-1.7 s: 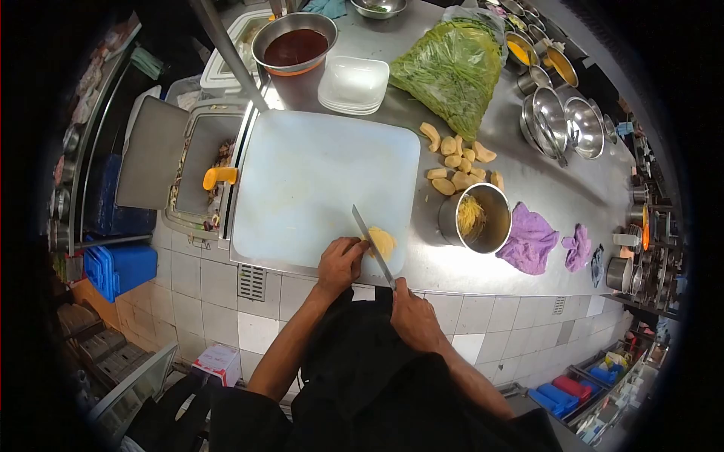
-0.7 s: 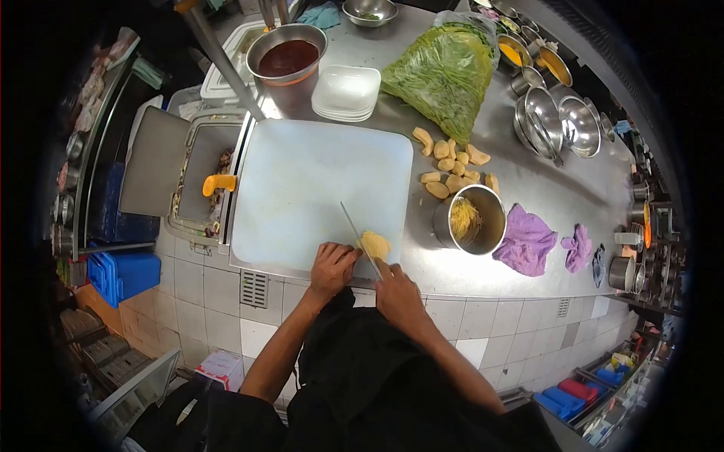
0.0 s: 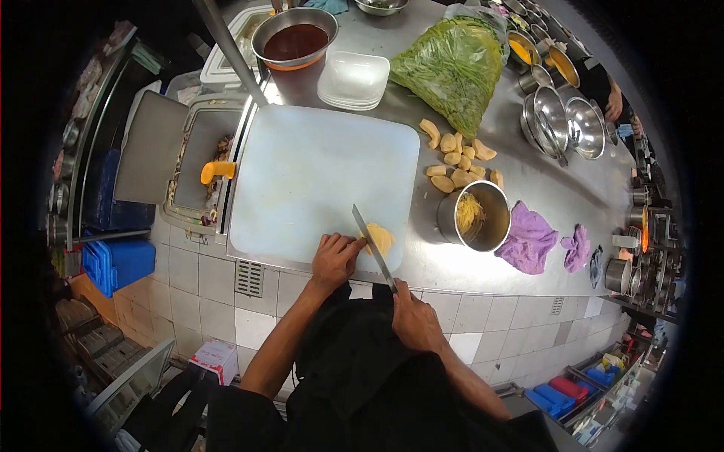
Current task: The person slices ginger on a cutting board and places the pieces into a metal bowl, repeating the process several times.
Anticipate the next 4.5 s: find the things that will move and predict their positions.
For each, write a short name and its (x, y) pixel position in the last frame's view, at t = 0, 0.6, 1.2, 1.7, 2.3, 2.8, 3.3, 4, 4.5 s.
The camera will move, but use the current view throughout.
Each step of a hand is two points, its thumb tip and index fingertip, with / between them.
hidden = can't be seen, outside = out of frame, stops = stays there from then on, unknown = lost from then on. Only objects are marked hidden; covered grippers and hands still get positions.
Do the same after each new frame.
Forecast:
steel kitchen knife: (376, 251) (369, 237) (374, 247) (364, 235) (371, 245) (374, 249) (372, 247) (369, 241) (361, 230)
right hand: (399, 305)/(398, 283) (385, 277)/(387, 265) (394, 298)/(393, 279) (382, 281)/(382, 265) (395, 296)/(393, 280) (397, 300)/(394, 281) (396, 300)/(394, 280) (388, 291)/(389, 275) (379, 283)/(380, 268)

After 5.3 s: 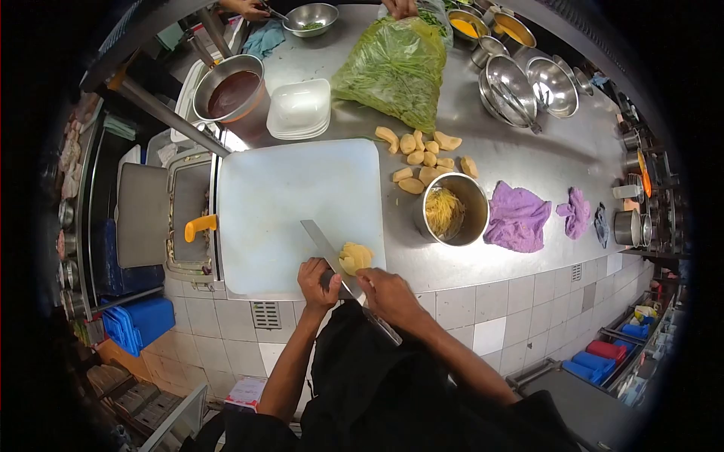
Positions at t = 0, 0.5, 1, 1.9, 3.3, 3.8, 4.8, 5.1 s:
steel kitchen knife: (345, 275) (343, 275) (341, 275) (342, 274) (341, 275) (348, 262) (388, 244) (383, 254)
left hand: (342, 273)/(332, 267) (342, 274)/(331, 268) (341, 274)/(331, 270) (340, 274)/(329, 271) (341, 275)/(332, 269) (331, 274)/(338, 267) (357, 260)/(357, 245) (354, 258)/(357, 251)
right hand: (361, 288)/(360, 273) (359, 278)/(351, 267) (358, 271)/(356, 264) (359, 272)/(356, 265) (356, 276)/(367, 272) (370, 304)/(374, 294) (399, 274)/(407, 263) (396, 283)/(402, 274)

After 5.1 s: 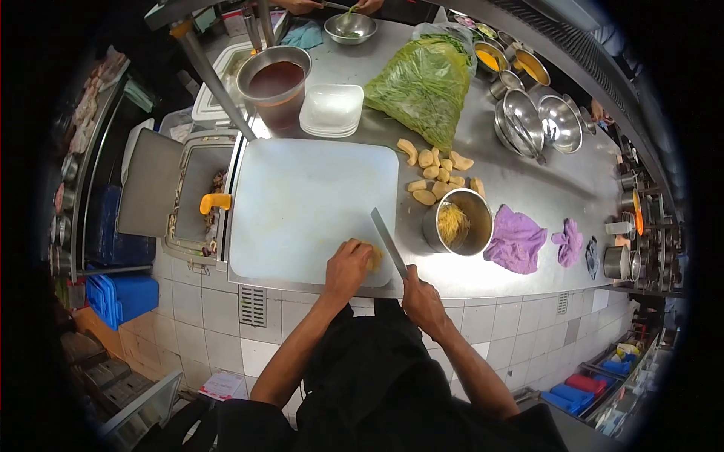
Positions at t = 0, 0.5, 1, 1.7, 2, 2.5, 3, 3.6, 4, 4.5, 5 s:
steel kitchen knife: (395, 254) (396, 270) (390, 263) (381, 248) (378, 248) (374, 241) (371, 238) (380, 249) (371, 235) stops
right hand: (404, 283)/(410, 275) (414, 303)/(415, 296) (406, 294)/(408, 288) (399, 279)/(402, 272) (395, 280)/(397, 270) (391, 274)/(394, 265) (389, 272)/(390, 258) (400, 285)/(401, 267) (388, 266)/(391, 256) (389, 273)/(389, 261) (393, 276)/(392, 264)

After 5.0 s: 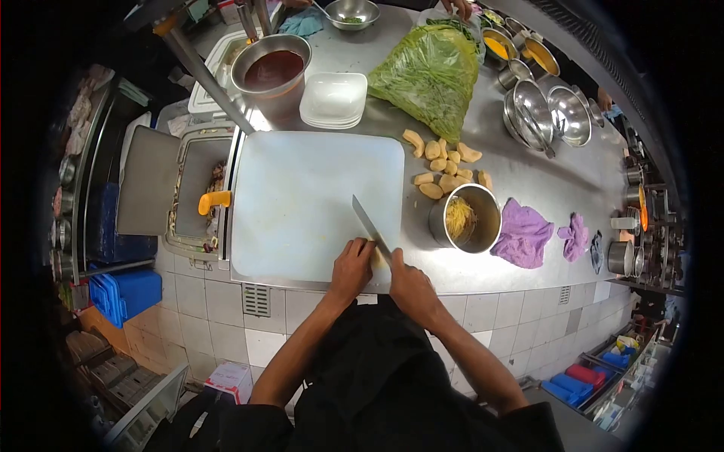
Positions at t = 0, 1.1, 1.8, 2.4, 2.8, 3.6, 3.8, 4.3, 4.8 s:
left hand: (367, 258)/(373, 242) (366, 262)/(371, 246) (323, 298)/(342, 307) unknown
right hand: (399, 276)/(399, 263) (394, 279)/(395, 261) (387, 273)/(377, 250) (394, 274)/(393, 249) (391, 273)/(393, 265) stops

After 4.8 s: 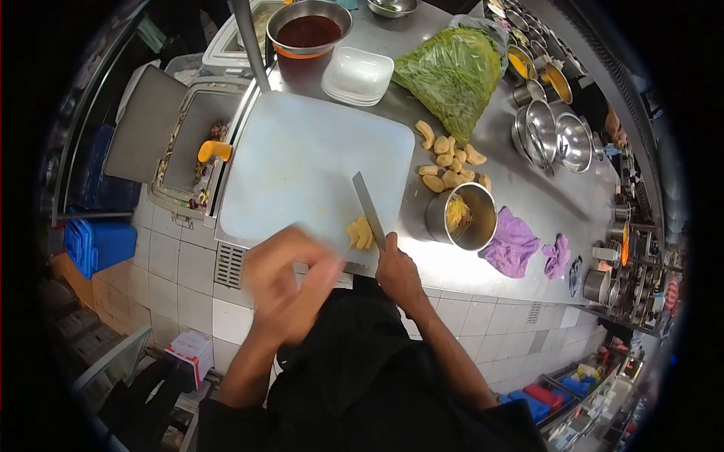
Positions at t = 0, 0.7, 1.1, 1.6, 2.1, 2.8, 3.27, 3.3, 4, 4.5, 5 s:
steel kitchen knife: (373, 219) (372, 218) (371, 222) (369, 217) (366, 214) (368, 213) (368, 214) (371, 221) (361, 211) stops
left hand: (330, 260)/(331, 264) (357, 235)/(365, 225) (357, 234)/(365, 224) (356, 237)/(365, 226) (358, 237)/(364, 227) (354, 237)/(364, 225) (356, 236)/(363, 224) (356, 236)/(363, 224) (354, 239)/(362, 227) (353, 234)/(361, 219) (352, 237)/(360, 225)
right hand: (382, 252)/(390, 245) (391, 266)/(391, 251) (386, 262)/(389, 255) (384, 261)/(387, 252) (377, 251)/(383, 243) (384, 253)/(388, 242) (386, 258)/(388, 244) (389, 265)/(391, 249) (375, 256)/(379, 239) (375, 244)/(380, 228) (373, 248)/(377, 233)

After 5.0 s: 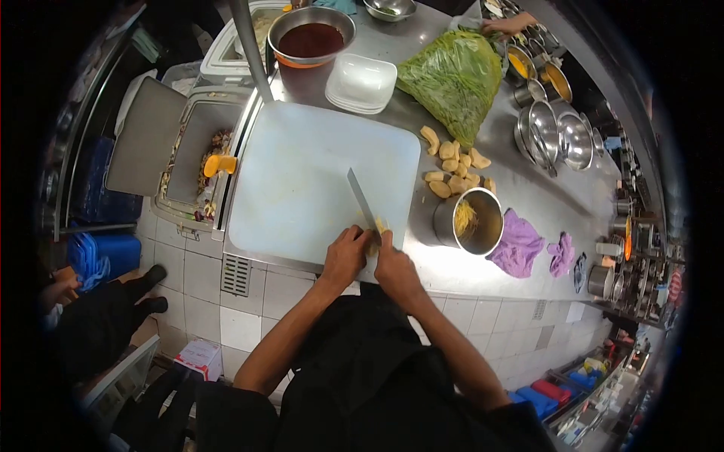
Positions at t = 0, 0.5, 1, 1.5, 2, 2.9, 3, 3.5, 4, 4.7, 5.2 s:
steel kitchen knife: (369, 216) (371, 218) (375, 227) (376, 228) (371, 222) (372, 222) (372, 222) (371, 223) (377, 236) stops
left hand: (362, 247)/(370, 235) (363, 250)/(370, 238) (364, 242)/(369, 232) (363, 244)/(368, 235) (354, 235)/(355, 233) (361, 249)/(357, 240) (364, 244)/(358, 238) (361, 244)/(363, 239) (357, 247)/(369, 237) stops
right hand: (384, 257)/(387, 242) (385, 261)/(389, 242) (390, 265)/(395, 254) (392, 269)/(396, 256) (381, 258)/(389, 249) (381, 258)/(390, 249) (381, 258)/(390, 249) (381, 258)/(390, 250) (393, 278)/(397, 266) (392, 278)/(395, 262) (385, 271)/(389, 259)

